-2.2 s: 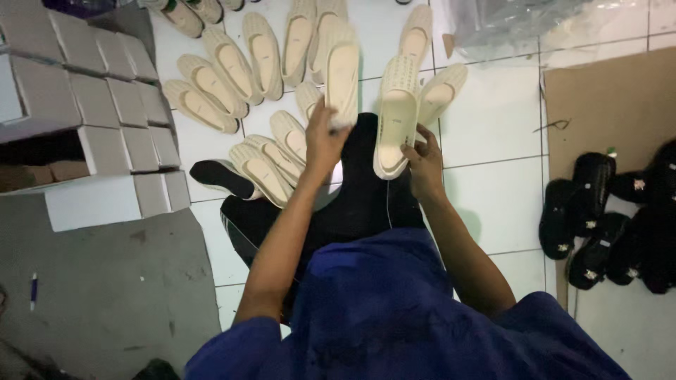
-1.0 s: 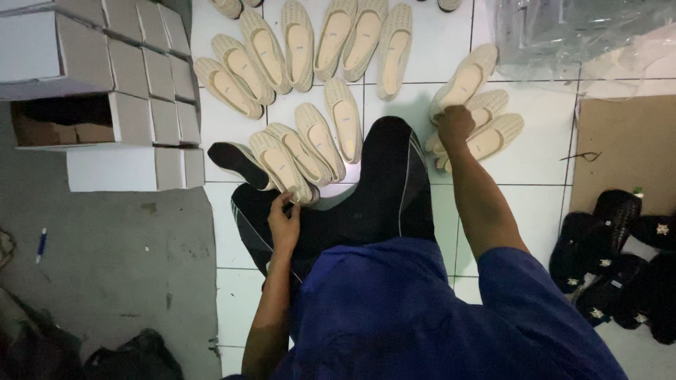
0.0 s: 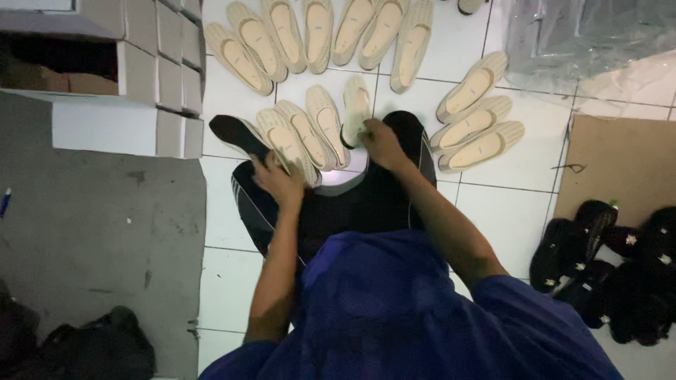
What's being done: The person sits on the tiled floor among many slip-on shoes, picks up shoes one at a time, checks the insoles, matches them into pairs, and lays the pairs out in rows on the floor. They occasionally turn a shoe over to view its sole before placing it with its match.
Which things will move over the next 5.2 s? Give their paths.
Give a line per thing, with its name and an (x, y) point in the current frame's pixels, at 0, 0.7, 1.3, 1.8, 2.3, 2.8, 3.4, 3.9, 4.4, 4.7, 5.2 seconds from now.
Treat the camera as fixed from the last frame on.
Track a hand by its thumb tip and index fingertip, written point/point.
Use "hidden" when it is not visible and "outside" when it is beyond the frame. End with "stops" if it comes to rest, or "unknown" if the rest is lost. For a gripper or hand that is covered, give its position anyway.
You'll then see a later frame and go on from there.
cream woven slip-on shoe: (356, 109) (397, 123) (412, 126) (415, 130) (397, 121) (388, 115) (399, 88) (380, 76) (388, 84) (398, 81) (397, 76)
cream woven slip-on shoe: (411, 44) (411, 44) (406, 41) (405, 38) (411, 30) stops
cream woven slip-on shoe: (239, 137) (236, 137) (247, 131) (247, 131) (235, 137) (237, 135) (280, 110) (295, 88) (332, 86) (366, 101) (445, 65)
left hand: (295, 160)/(269, 146) (267, 150)/(241, 135) (403, 80)/(377, 70) (371, 87)/(366, 76) (256, 158)/(225, 146) (248, 140)/(223, 127) (256, 177)/(272, 152) (279, 159)/(297, 127) (301, 137)/(317, 118) (351, 109)/(373, 99) (363, 94)/(383, 91)
right hand: (355, 133)/(357, 124) (389, 162)/(394, 149) (397, 178)/(406, 165) (394, 176)/(405, 166) (379, 177)/(384, 166) (377, 172)/(385, 161) (391, 159)/(399, 151) (374, 157)/(386, 150) (387, 169)/(390, 165) (397, 165)/(398, 158) (395, 159)/(397, 151)

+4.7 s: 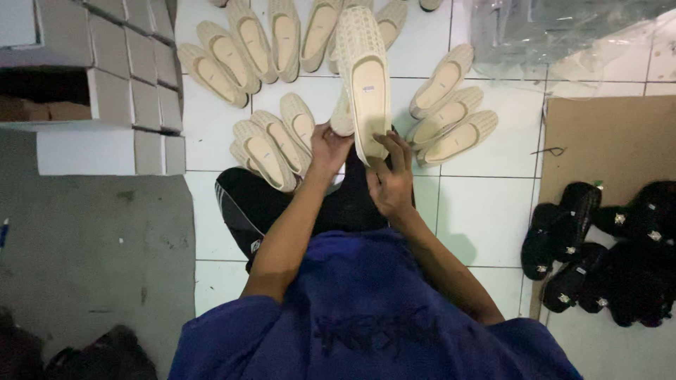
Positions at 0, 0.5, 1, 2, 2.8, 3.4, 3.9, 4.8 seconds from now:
cream woven slip-on shoe: (364, 84) (363, 79) (323, 138) (299, 130) (300, 125) (315, 108) (356, 101) (372, 107)
cream woven slip-on shoe: (343, 106) (415, 68) stops
cream woven slip-on shoe: (264, 155) (264, 155) (264, 155) (262, 157) (203, 184) (200, 194) (233, 163) (265, 164)
cream woven slip-on shoe: (300, 122) (300, 122) (300, 122) hidden hidden hidden (354, 113) (336, 125)
left hand: (327, 115)/(348, 103) (337, 99)/(358, 95) (323, 159)/(321, 145) (281, 176)/(271, 163) (234, 215)/(224, 203) (233, 220)/(224, 206) (263, 198)/(255, 183) (303, 177)/(280, 182)
right hand: (370, 165)/(369, 157) (368, 159)/(368, 151) (335, 196)/(330, 172) (326, 184)/(322, 170) (310, 172)/(300, 163) (337, 143)/(332, 132) (375, 148)/(374, 138) (376, 144)/(381, 134)

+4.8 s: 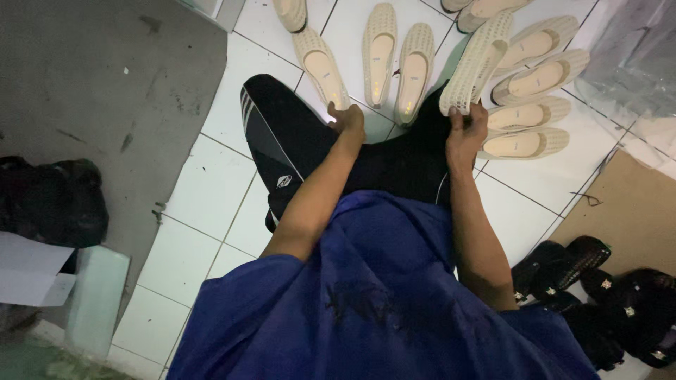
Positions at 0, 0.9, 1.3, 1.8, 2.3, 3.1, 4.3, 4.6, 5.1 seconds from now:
cream woven slip-on shoe: (475, 63) (444, 41) (296, 21) (267, 4) (269, 34) (418, 48) (470, 157) (499, 177) (510, 177)
cream woven slip-on shoe: (321, 70) (380, 51) (379, 45) (379, 45) (379, 45) hidden (374, 83) stops
cream woven slip-on shoe: (323, 56) (323, 56) (323, 56) (323, 56) (323, 56) (323, 56) (323, 56) (323, 56) (382, 52)
left hand: (352, 104)/(325, 99) (381, 89)/(371, 73) (314, 65)/(288, 42) (281, 45)/(256, 20) (280, 69)/(262, 55) (390, 74)/(391, 45) (461, 158)/(459, 144) (489, 180)/(488, 166) (368, 71)/(352, 39)
right hand: (453, 105)/(465, 98) (431, 105)/(437, 92) (338, 83)/(337, 32) (306, 27)/outside (316, 37)/(298, 9) (371, 133)/(372, 123) (364, 129)/(360, 125) (367, 127)/(363, 121) (373, 126)/(370, 118)

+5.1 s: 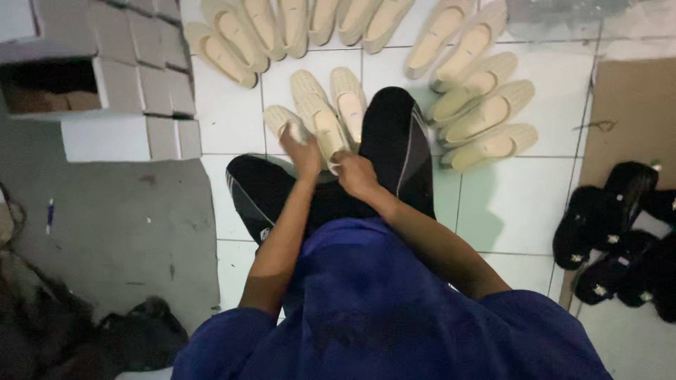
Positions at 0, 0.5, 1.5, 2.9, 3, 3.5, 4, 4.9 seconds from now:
cream woven slip-on shoe: (324, 127) (327, 125) (247, 125) stops
cream woven slip-on shoe: (307, 93) (307, 93) (307, 93) (307, 93) (307, 93) (307, 93) (313, 104) (230, 181)
cream woven slip-on shoe: (287, 129) (296, 135) (232, 146) (239, 138) (239, 137) (235, 137) (235, 137) (217, 150)
left hand: (309, 128)/(282, 113) (303, 150)/(307, 147) (268, 152)/(242, 147) (272, 153)/(250, 137) (271, 153)/(249, 139) (268, 154)/(249, 138) (278, 142)/(265, 138) (262, 223)/(246, 219)
right hand: (338, 167)/(333, 162) (344, 164)/(346, 151) (306, 162)/(302, 154) (310, 164)/(307, 157) (314, 162)/(312, 156) (326, 164)/(318, 152) (322, 156)/(318, 146) (308, 184)/(299, 175)

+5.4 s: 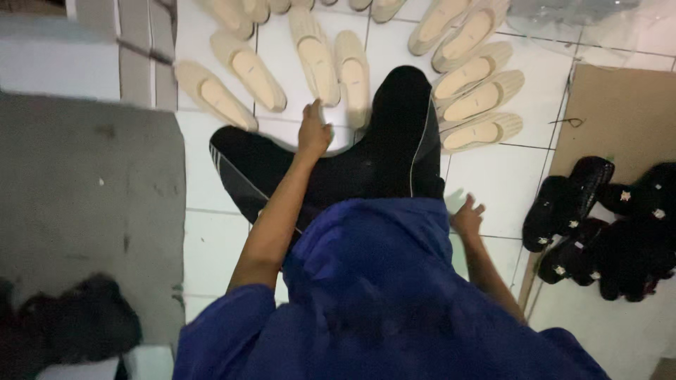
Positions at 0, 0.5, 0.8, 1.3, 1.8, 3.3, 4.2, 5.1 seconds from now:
cream woven slip-on shoe: (482, 132) (482, 132) (482, 132) (482, 132) (480, 139) (248, 155) (299, 81) (315, 82)
cream woven slip-on shoe: (315, 56) (315, 63) (315, 63) (315, 63) (315, 63) (309, 64) (269, 76) (269, 76)
cream woven slip-on shoe: (353, 77) (353, 77) (353, 77) (353, 77) (353, 77) (353, 77) (349, 59) (351, 63)
cream woven slip-on shoe: (249, 72) (241, 72) (230, 78) (232, 83) stops
left hand: (330, 119)/(317, 87) (273, 115)/(263, 100) (267, 119)/(263, 106) (291, 134)/(293, 123) (292, 126)/(294, 115) (253, 161)/(259, 146) (298, 87)/(273, 67) (232, 153)/(203, 150)
right hand: (449, 210)/(467, 196) (433, 214)/(445, 209) (440, 229)/(455, 224) (404, 224)/(404, 223) (436, 158)/(478, 143) (306, 100)/(298, 94) (346, 82)/(337, 51) (323, 130)/(318, 118)

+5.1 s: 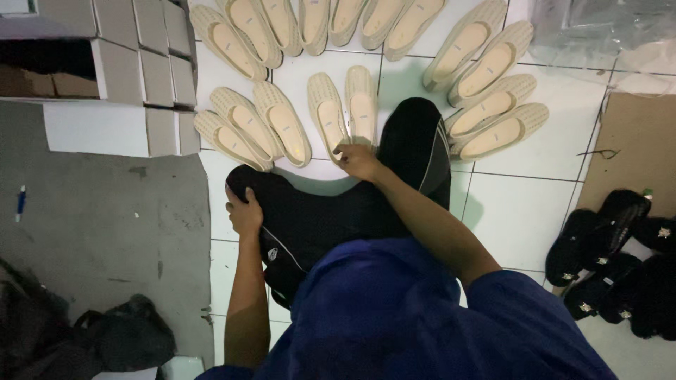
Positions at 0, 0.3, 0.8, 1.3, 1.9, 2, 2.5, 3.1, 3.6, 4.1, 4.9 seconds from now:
cream woven slip-on shoe: (414, 24) (414, 24) (414, 24) (414, 24) (414, 24) (414, 24) (414, 24) (416, 36) (399, 27) (400, 27) (423, 40)
cream woven slip-on shoe: (380, 21) (380, 21) (380, 21) (380, 21) (380, 21) (380, 21) (368, 21) stops
left hand: (250, 186)/(224, 184) (246, 180)/(220, 182) (245, 180)/(220, 182) (244, 173)/(221, 182) (241, 174)/(226, 183) (242, 175)/(227, 184) (240, 175)/(226, 184) (237, 173)/(221, 183) stops
right hand: (337, 163)/(332, 150) (335, 162)/(330, 150) (336, 163)/(331, 152) (312, 90)/(310, 56) (306, 41)/(297, 33) (311, 36)/(298, 7) (334, 52)/(326, 22) (384, 57)/(397, 49) (387, 73)/(390, 63) (389, 71)/(387, 61) (403, 75)/(413, 72)

